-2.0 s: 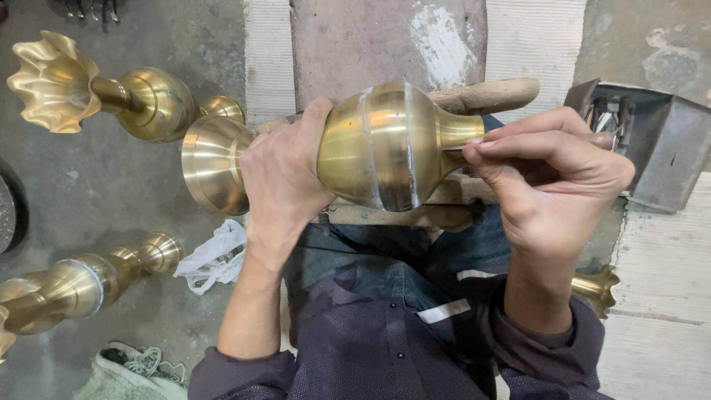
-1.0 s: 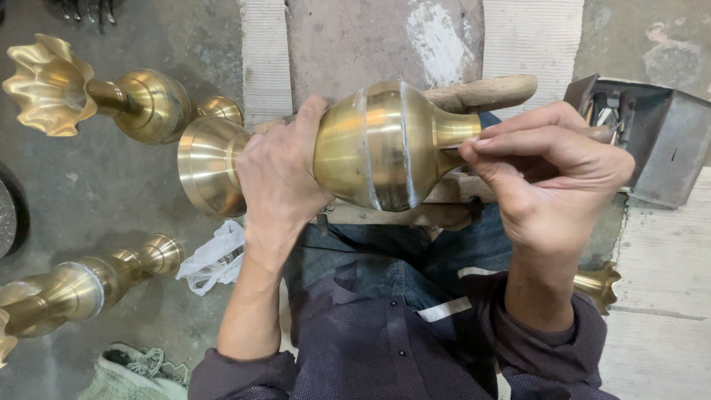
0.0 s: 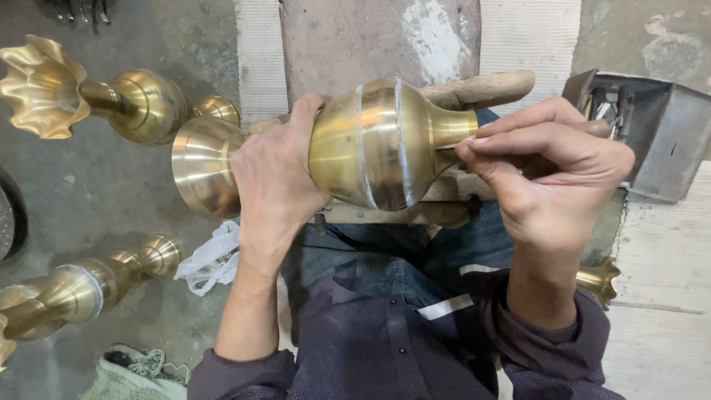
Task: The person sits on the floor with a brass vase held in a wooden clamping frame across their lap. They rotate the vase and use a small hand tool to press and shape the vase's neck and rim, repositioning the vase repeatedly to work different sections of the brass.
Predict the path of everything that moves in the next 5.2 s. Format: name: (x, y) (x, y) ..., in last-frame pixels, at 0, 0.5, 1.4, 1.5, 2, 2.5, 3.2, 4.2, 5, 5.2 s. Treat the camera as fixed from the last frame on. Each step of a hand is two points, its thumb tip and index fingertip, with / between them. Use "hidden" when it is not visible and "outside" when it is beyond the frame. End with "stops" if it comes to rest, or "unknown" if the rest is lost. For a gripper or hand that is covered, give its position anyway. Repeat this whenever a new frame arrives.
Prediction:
left hand: (326, 161)/(319, 104) (319, 142)/(317, 96) (322, 168)/(318, 98) (327, 163)/(316, 95) (336, 157)/(318, 110) (339, 141)/(312, 111) (340, 141)/(311, 102) (335, 140)/(307, 98) (325, 147)/(308, 104) (329, 146)/(311, 110)
right hand: (468, 145)/(482, 140) (463, 146)/(479, 145) (460, 146)/(477, 141) (461, 143)/(477, 140) (456, 145)/(475, 143) (460, 143)/(476, 141) (460, 143)/(476, 144) (463, 122)/(512, 100) (459, 131)/(513, 144) (457, 135)/(516, 148)

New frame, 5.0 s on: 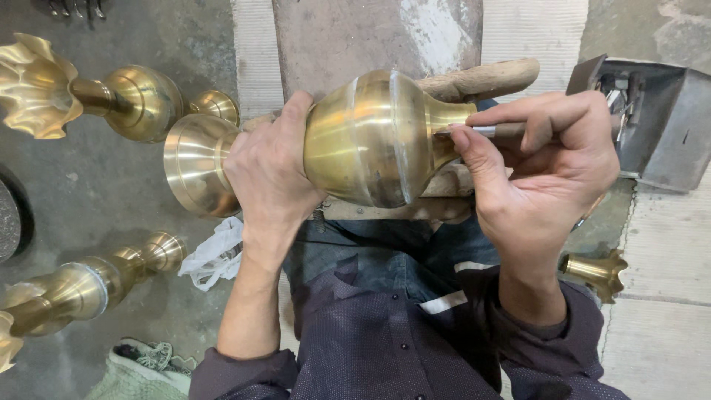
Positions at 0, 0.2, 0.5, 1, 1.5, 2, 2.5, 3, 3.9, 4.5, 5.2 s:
left hand: (326, 140)/(307, 96) (330, 138)/(311, 102) (330, 137)/(308, 107) (318, 131)/(300, 108) (323, 140)/(302, 114) (323, 129)/(298, 91) (326, 141)/(305, 92) (327, 124)/(294, 89) (334, 134)/(298, 86) (330, 151)/(313, 98) (333, 137)/(307, 98)
right hand: (461, 121)/(517, 133) (459, 125)/(520, 137) (457, 122)/(520, 140) (452, 127)/(508, 152) (451, 127)/(511, 148) (452, 126)/(507, 150) (451, 133)/(512, 157) (447, 125)/(503, 146) (450, 126)/(508, 150) (454, 129)/(516, 152) (460, 122)/(514, 131)

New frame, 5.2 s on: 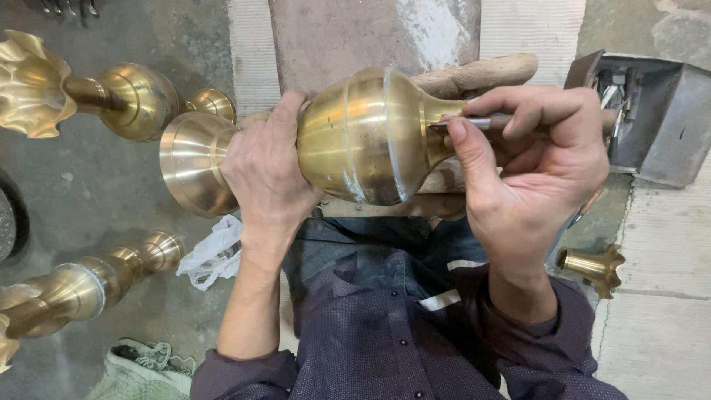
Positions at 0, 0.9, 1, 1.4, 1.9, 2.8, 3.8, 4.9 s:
brass vase with silver bands and plain narrow neck: (328, 141) (328, 138) (328, 138) (329, 137) (331, 136) (329, 138) (331, 137) (343, 137)
wooden-handled metal-tipped hand tool: (524, 122) (521, 127) (521, 126) (522, 126) (523, 128) (521, 131) (522, 133) (544, 133)
left hand: (331, 134)/(304, 96) (330, 140)/(309, 99) (326, 149)/(309, 101) (323, 146)/(304, 89) (330, 136)/(311, 98) (330, 132)/(310, 95) (351, 141)/(311, 90) (350, 150)/(323, 96)
right hand: (458, 119)/(512, 128) (454, 119)/(515, 127) (451, 118)/(513, 129) (452, 118)/(513, 135) (453, 121)/(518, 135) (453, 125)/(514, 143) (455, 130)/(518, 149) (474, 126)/(527, 129)

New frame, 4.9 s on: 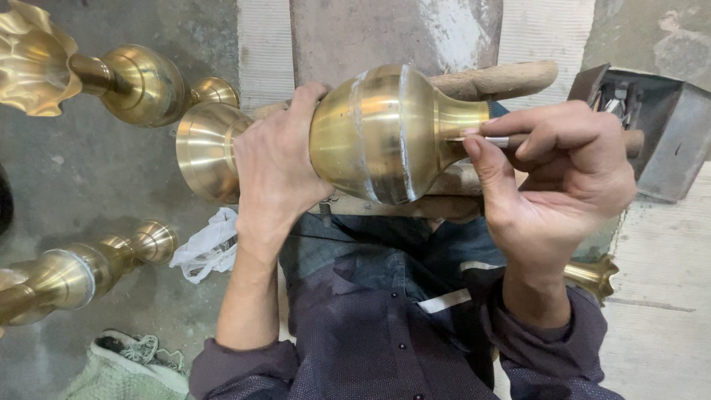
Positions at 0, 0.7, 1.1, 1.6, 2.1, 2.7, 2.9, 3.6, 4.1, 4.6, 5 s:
wooden-handled metal-tipped hand tool: (544, 142) (546, 148) (546, 148) (565, 142) (557, 140) (555, 139) (552, 138) (552, 138) (548, 144) (547, 138) (541, 136)
left hand: (349, 148)/(326, 93) (352, 142)/(319, 91) (349, 123)/(320, 97) (351, 133)/(325, 95) (358, 138)/(328, 94) (359, 136)/(329, 95) (361, 146)/(328, 95) (334, 148)/(323, 97) (341, 127)/(320, 96) (330, 147)/(318, 98) (343, 130)/(314, 93)
right hand: (476, 132)/(528, 138) (472, 136)/(528, 155) (472, 135)/(522, 162) (506, 139)/(564, 159) (489, 137)/(545, 144) (477, 136)/(536, 149) (474, 133)/(529, 161) (476, 129)/(530, 157) (475, 138)/(529, 165) (474, 134)/(532, 158) (467, 128)/(522, 158)

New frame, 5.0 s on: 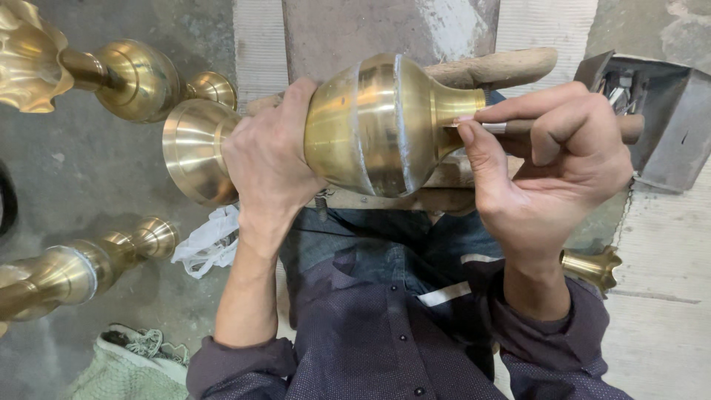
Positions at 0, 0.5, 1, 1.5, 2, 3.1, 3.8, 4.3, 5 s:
wooden-handled metal-tipped hand tool: (543, 128) (545, 127) (544, 129) (543, 131) (548, 130) (546, 138) (551, 124) (572, 121) (550, 127)
left hand: (344, 126)/(314, 88) (325, 148)/(319, 92) (341, 125)/(314, 89) (337, 127)/(311, 86) (339, 148)/(315, 96) (342, 126)/(310, 101) (331, 139)/(312, 84) (339, 127)/(311, 77) (342, 125)/(314, 83)
right hand: (468, 121)/(524, 150) (472, 124)/(529, 147) (470, 127)/(529, 156) (467, 128)/(525, 155) (470, 127)/(530, 156) (466, 134)/(524, 167) (472, 125)/(537, 139) (496, 121)/(555, 114) (472, 119)/(523, 134)

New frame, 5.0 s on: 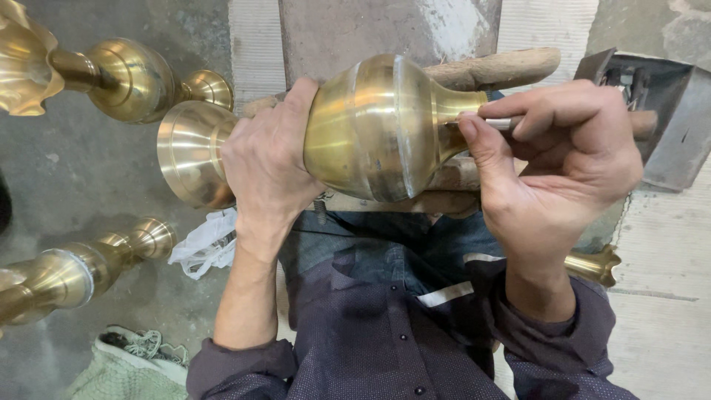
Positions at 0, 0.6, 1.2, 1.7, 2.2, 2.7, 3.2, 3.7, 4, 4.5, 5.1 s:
left hand: (340, 123)/(312, 80) (343, 142)/(316, 85) (316, 136)/(303, 82) (324, 141)/(309, 85) (326, 129)/(299, 76) (335, 129)/(313, 82) (343, 129)/(316, 83) (345, 141)/(314, 86) (343, 143)/(316, 85) (341, 150)/(314, 85) (331, 153)/(317, 87)
right hand: (471, 116)/(523, 131) (470, 123)/(523, 143) (468, 123)/(521, 144) (466, 129)/(520, 159) (463, 120)/(517, 147) (480, 129)/(536, 142) (468, 120)/(521, 136) (469, 131)/(525, 165) (469, 125)/(524, 159) (461, 127)/(514, 164) (459, 134)/(515, 163)

